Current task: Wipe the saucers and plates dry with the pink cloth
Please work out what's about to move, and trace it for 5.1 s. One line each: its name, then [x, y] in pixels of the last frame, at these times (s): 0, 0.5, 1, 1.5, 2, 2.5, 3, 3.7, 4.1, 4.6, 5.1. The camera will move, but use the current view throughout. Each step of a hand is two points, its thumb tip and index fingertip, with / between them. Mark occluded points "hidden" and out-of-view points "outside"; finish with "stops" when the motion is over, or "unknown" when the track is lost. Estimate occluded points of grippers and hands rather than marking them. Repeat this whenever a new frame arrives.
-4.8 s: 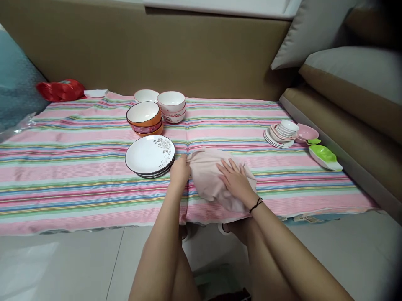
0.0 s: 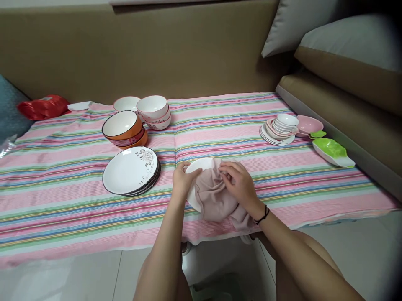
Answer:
plain white plate: [206, 184] [206, 183] [204, 184] [208, 183] [207, 181] [204, 179] [208, 175] [205, 163] [207, 183] [207, 181] [207, 152]
pink cloth: [221, 194] [221, 189] [222, 187] [230, 184] [228, 186] [222, 184] [230, 188] [228, 191] [231, 187] [231, 187] [224, 183]
left hand: [202, 169]/[193, 166] [194, 181]/[193, 167] [196, 183]/[196, 164] [194, 165]/[194, 165] [188, 165]/[188, 164] [190, 164]/[187, 164] [193, 161]/[189, 160] [180, 156]/[185, 156] [192, 162]/[197, 167] [190, 157]/[195, 162] [195, 159]/[192, 151]
right hand: [223, 173]/[217, 169] [232, 168]/[225, 161] [211, 180]/[200, 176] [211, 177]/[211, 161] [206, 186]/[202, 169] [199, 197]/[192, 180] [220, 165]/[225, 150] [222, 166]/[221, 173] [225, 168]/[226, 172] [224, 163]/[223, 166] [215, 169]/[217, 173]

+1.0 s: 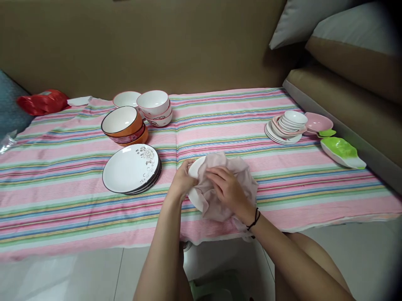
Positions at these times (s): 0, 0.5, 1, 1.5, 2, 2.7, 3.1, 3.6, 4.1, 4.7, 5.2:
plain white plate: [206, 183] [210, 182] [209, 180] [206, 178] [210, 175] [208, 161] [209, 183] [210, 181] [209, 150] [201, 197] [212, 149]
pink cloth: [225, 187] [233, 184] [231, 186] [225, 184] [233, 188] [231, 191] [235, 187] [234, 188] [227, 183] [228, 196] [228, 189]
left hand: [197, 182]/[198, 163] [196, 164]/[196, 164] [190, 164]/[190, 163] [191, 162]/[189, 162] [195, 160]/[191, 158] [182, 155]/[187, 154] [194, 161]/[199, 166] [192, 156]/[197, 161] [197, 158]/[194, 149] [190, 169]/[193, 175] [185, 149]/[191, 142]
right hand: [213, 180]/[202, 175] [214, 176]/[214, 160] [208, 185]/[204, 168] [201, 196]/[194, 179] [223, 165]/[228, 149] [225, 165]/[224, 172] [229, 168]/[229, 171] [228, 162]/[226, 165] [218, 168]/[220, 173] [215, 181]/[230, 184] [228, 160]/[226, 164]

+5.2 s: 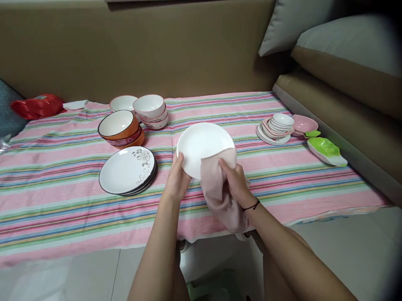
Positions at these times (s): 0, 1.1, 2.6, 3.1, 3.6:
plain white plate: [205, 150] [207, 187] [206, 176] [206, 182] [204, 181]
left hand: [180, 151]/[186, 145] [197, 162]/[199, 167] [187, 157]/[193, 163] [187, 159]/[198, 166] [180, 160]/[198, 165]
right hand: [221, 160]/[220, 165] [219, 164]/[212, 161] [199, 183]/[191, 181] [202, 180]/[201, 165] [205, 177]/[201, 161]

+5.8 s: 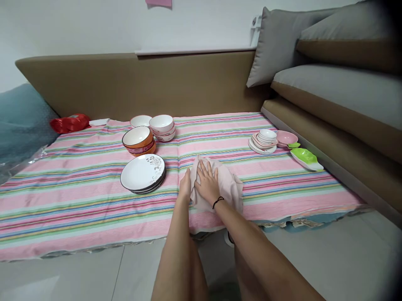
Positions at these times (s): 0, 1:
right hand: [197, 180]/[196, 166] [211, 169]/[210, 162]

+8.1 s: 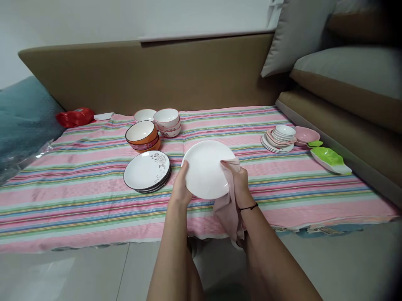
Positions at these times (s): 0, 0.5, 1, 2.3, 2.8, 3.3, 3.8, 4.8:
plain white plate: [209, 170] [206, 162] [217, 178] [205, 180] [203, 194] [199, 162] [214, 163] [220, 161]
pink cloth: [230, 201] [222, 173] [221, 167] [225, 175] [220, 179] [231, 209] [234, 207] [234, 207]
left hand: [188, 160]/[196, 156] [184, 163]/[196, 154] [192, 162]/[210, 160] [182, 161]/[194, 162] [190, 171]/[198, 174] [167, 162]/[182, 152] [191, 160]/[198, 154] [207, 170]/[196, 155]
right hand: [222, 163]/[222, 162] [218, 166]/[219, 154] [205, 170]/[213, 148] [228, 168]/[223, 167] [215, 165]/[217, 179] [215, 169]/[218, 163] [231, 163]/[230, 160] [239, 161]/[235, 163]

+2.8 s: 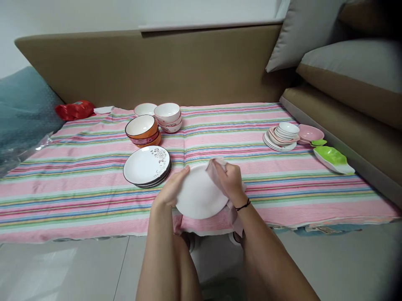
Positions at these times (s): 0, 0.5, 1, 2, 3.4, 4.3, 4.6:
plain white plate: [202, 191] [199, 159] [214, 159] [220, 157] stops
pink cloth: [220, 176] [230, 206] [233, 204] stops
left hand: [189, 167]/[197, 170] [166, 158]/[182, 148] [190, 156]/[198, 150] [207, 167]/[196, 151] stops
right hand: [215, 162]/[217, 175] [215, 165]/[218, 159] [231, 160]/[230, 157] [239, 158]/[236, 160] [243, 155]/[239, 165] [244, 155]/[236, 161] [243, 156]/[237, 165]

